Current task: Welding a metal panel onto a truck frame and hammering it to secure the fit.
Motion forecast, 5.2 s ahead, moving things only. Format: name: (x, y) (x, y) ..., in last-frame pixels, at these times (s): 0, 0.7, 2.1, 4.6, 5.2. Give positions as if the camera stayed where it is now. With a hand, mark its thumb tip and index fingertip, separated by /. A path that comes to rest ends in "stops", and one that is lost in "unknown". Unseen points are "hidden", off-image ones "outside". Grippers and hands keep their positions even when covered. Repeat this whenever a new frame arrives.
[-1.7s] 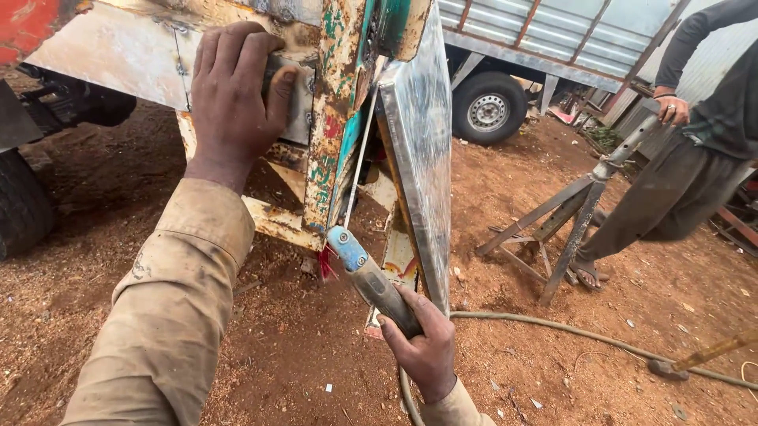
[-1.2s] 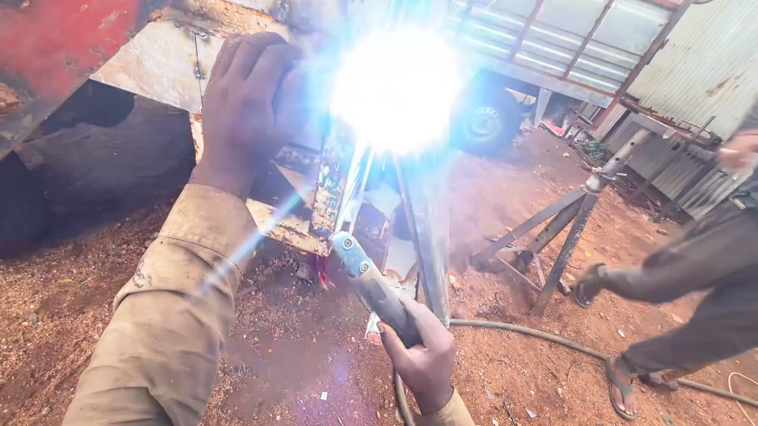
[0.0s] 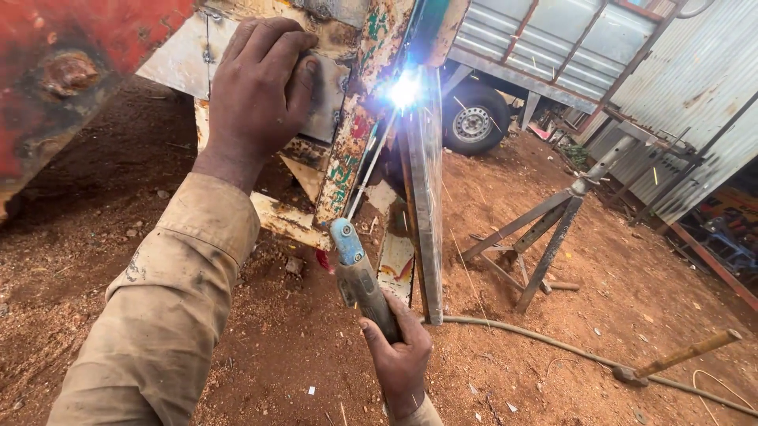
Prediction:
blue-tipped welding electrode holder: (360, 280) (349, 276) (358, 273) (375, 270) (376, 269)
left hand: (305, 61)/(305, 48) (313, 68)/(316, 47) (305, 65)/(311, 42) (275, 72)/(275, 76) (275, 71)/(281, 70)
right hand: (360, 321)/(383, 292) (345, 321)/(370, 294) (355, 319)/(375, 292) (376, 317)/(398, 288) (377, 318)/(395, 288)

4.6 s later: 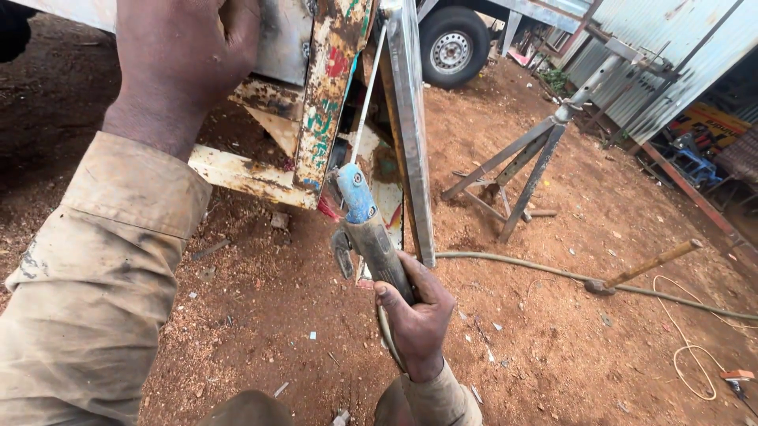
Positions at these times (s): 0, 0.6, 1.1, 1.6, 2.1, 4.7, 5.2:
blue-tipped welding electrode holder: (370, 234) (371, 233) (369, 233) (368, 240) (370, 232) (374, 273) (373, 281)
left hand: outside/(228, 5) outside outside/(233, 2) outside (222, 1)/outside unknown
right hand: (375, 284)/(395, 251) (377, 285)/(392, 251) (376, 284)/(391, 251) (373, 288)/(388, 254) (375, 283)/(389, 250) (382, 317)/(408, 288) (381, 320)/(405, 292)

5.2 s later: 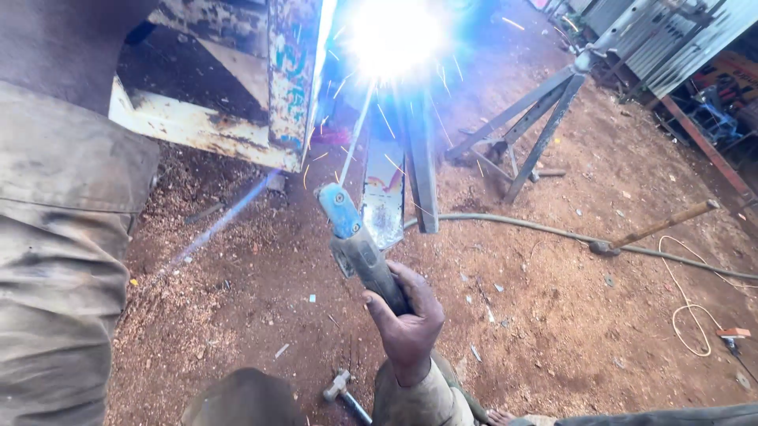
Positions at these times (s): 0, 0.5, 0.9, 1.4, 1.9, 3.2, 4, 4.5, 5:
blue-tipped welding electrode holder: (358, 251) (355, 243) (347, 248) (347, 244) (348, 242) (355, 265) (532, 166) (383, 297) (379, 287)
right hand: (365, 292)/(391, 263) (360, 291)/(387, 264) (351, 289)/(378, 263) (350, 287)/(376, 263) (353, 287)/(378, 261) (367, 303)/(383, 275) (518, 224)/(543, 209) (408, 315)/(427, 288) (393, 321)/(408, 295)

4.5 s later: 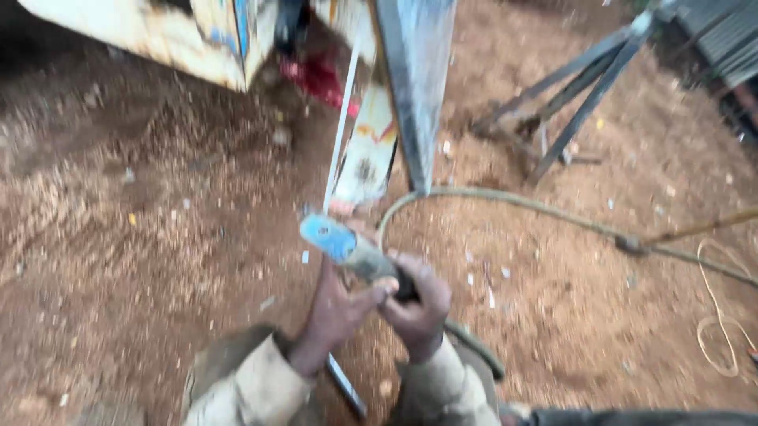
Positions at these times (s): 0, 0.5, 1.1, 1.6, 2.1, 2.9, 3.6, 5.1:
blue-tipped welding electrode holder: (358, 256) (361, 250) (363, 251) (364, 254) (363, 252) (364, 250) (366, 251) (356, 288)
left hand: (389, 282)/(359, 224) (385, 279)/(358, 240) (387, 280)/(360, 239) (389, 286)/(364, 241) (388, 284)/(363, 240) (387, 283)/(363, 240) (385, 285)/(361, 234) (384, 311)/(352, 270)
right hand: (380, 276)/(403, 252) (370, 285)/(389, 263) (370, 286)/(391, 263) (369, 288)/(391, 264) (369, 288)/(389, 265) (371, 286)/(388, 264) (368, 287)/(386, 265) (371, 319)/(385, 295)

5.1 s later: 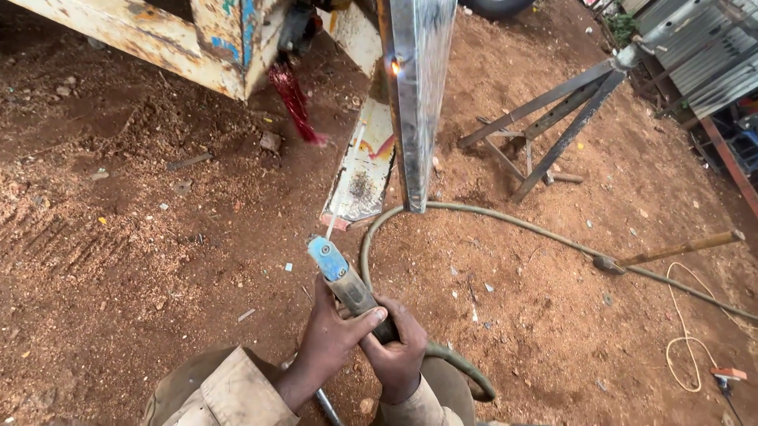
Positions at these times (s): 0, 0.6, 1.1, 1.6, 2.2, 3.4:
blue-tipped welding electrode holder: (348, 288) (354, 302) (226, 384) (239, 343) (264, 320) (271, 314)
small metal-handled hammer: (326, 405) (326, 405) (326, 405) (352, 308) (390, 153) (362, 141)
left hand: (376, 311)/(344, 269) (386, 334)/(358, 295) (265, 404)/(240, 372) (272, 371)/(248, 352) (296, 339)/(279, 328) (302, 324)/(289, 315)
right hand: (362, 319)/(378, 294) (387, 337)/(395, 310) (366, 402)/(358, 389) (404, 398)/(402, 387) (399, 185)/(425, 175) (406, 159)/(420, 147)

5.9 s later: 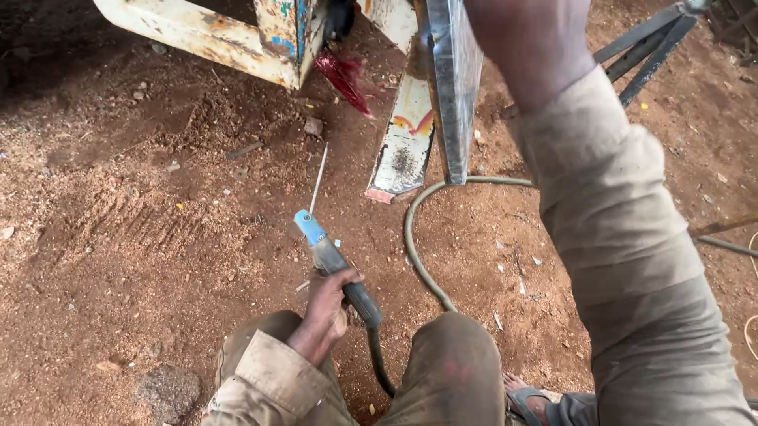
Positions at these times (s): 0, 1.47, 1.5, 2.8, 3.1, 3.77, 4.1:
blue-tipped welding electrode holder: (330, 260) (308, 281) (309, 279) (327, 276) (316, 274) (363, 261) (378, 254)
small metal-handled hammer: hidden (496, 247) (492, 242) (414, 189) (419, 270) (420, 348) (420, 348)
left hand: (357, 277)/(335, 266) (339, 300)/(323, 283) (340, 299)/(324, 282) (356, 293)/(340, 279) (346, 291)/(328, 278) (390, 277)/(360, 248) (400, 279)/(369, 244)
right hand: outside/(499, 21) (489, 268)/(488, 274) (487, 258)/(486, 263) (438, 206)/(450, 204) (435, 288)/(436, 278) (381, 304)/(373, 264) (390, 285)/(393, 251)

